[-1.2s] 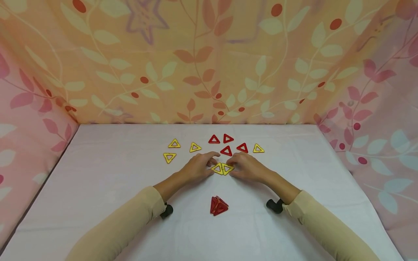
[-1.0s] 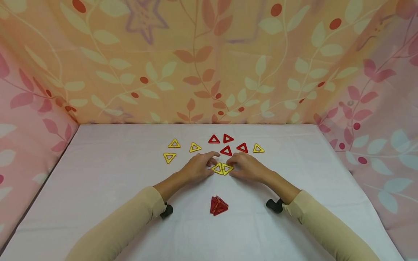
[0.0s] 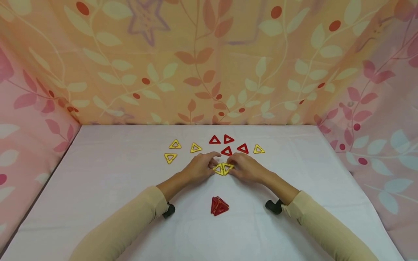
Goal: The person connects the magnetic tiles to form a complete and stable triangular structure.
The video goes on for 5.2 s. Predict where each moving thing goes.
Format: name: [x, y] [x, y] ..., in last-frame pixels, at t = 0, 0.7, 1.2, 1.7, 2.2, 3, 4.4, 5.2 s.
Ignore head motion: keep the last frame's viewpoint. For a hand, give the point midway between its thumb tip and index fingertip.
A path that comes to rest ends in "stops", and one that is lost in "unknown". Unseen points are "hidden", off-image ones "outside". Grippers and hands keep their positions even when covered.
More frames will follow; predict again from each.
yellow triangular magnetic tile: hidden hidden [205, 158] [205, 159] [207, 160] [210, 162] [213, 163] [215, 164]
left hand: [218, 165] [217, 165] [206, 153] [203, 155] [206, 156] [210, 157] [211, 154] [215, 159]

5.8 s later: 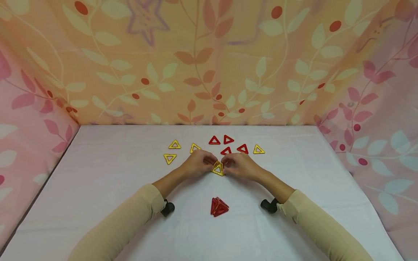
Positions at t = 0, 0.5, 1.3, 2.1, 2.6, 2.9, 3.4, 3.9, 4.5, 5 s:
left hand: [215, 166] [216, 167] [217, 167] [216, 167] [216, 166] [215, 165] [212, 162] [190, 153] [165, 155] [170, 159]

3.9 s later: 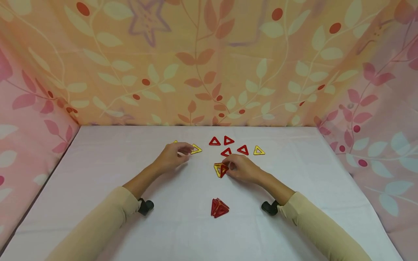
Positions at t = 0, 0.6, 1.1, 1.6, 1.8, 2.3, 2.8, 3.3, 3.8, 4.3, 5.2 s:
yellow and red triangular magnetic tile: [170, 159] [170, 159] [172, 162] [179, 163] [184, 165] [192, 166] [196, 167] [200, 168] [205, 171] [208, 171] [212, 171]
left hand: [190, 154] [165, 155] [170, 159] [179, 162] [183, 163] [191, 164] [195, 165] [199, 167] [205, 169] [207, 170] [209, 170]

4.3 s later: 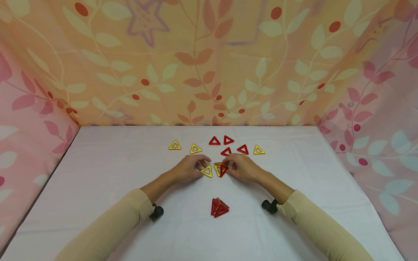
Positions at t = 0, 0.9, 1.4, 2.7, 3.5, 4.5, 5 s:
yellow and red triangular magnetic tile: [208, 171] [212, 171] [212, 171] [215, 170] [218, 169] [218, 169] [216, 172]
left hand: [207, 169] [209, 170] [209, 168] [212, 162] [217, 161] [218, 162] [216, 168]

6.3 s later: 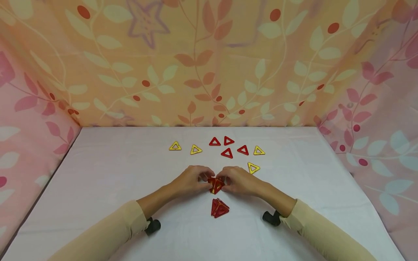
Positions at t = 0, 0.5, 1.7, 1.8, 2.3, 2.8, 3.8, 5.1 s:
yellow triangular magnetic tile: [196, 149] [196, 149] [196, 149] [196, 149] [196, 149] [198, 154] [205, 157] [209, 159]
red triangular magnetic tile: [227, 154] [227, 154] [227, 154] [227, 154] [227, 152] [225, 153] [220, 157] [217, 159]
left hand: [213, 183] [213, 181] [195, 148] [194, 147] [195, 146] [197, 150] [205, 153] [210, 155]
right hand: [217, 186] [219, 184] [228, 156] [228, 155] [227, 152] [225, 153] [220, 158] [217, 159]

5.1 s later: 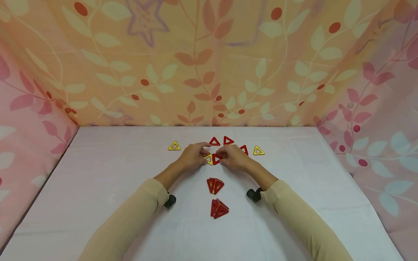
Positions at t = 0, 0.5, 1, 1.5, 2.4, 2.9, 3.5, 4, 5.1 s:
left hand: [209, 155] [209, 154] [209, 154] [209, 154] [209, 154] [209, 154] [199, 145] [172, 137] [172, 141]

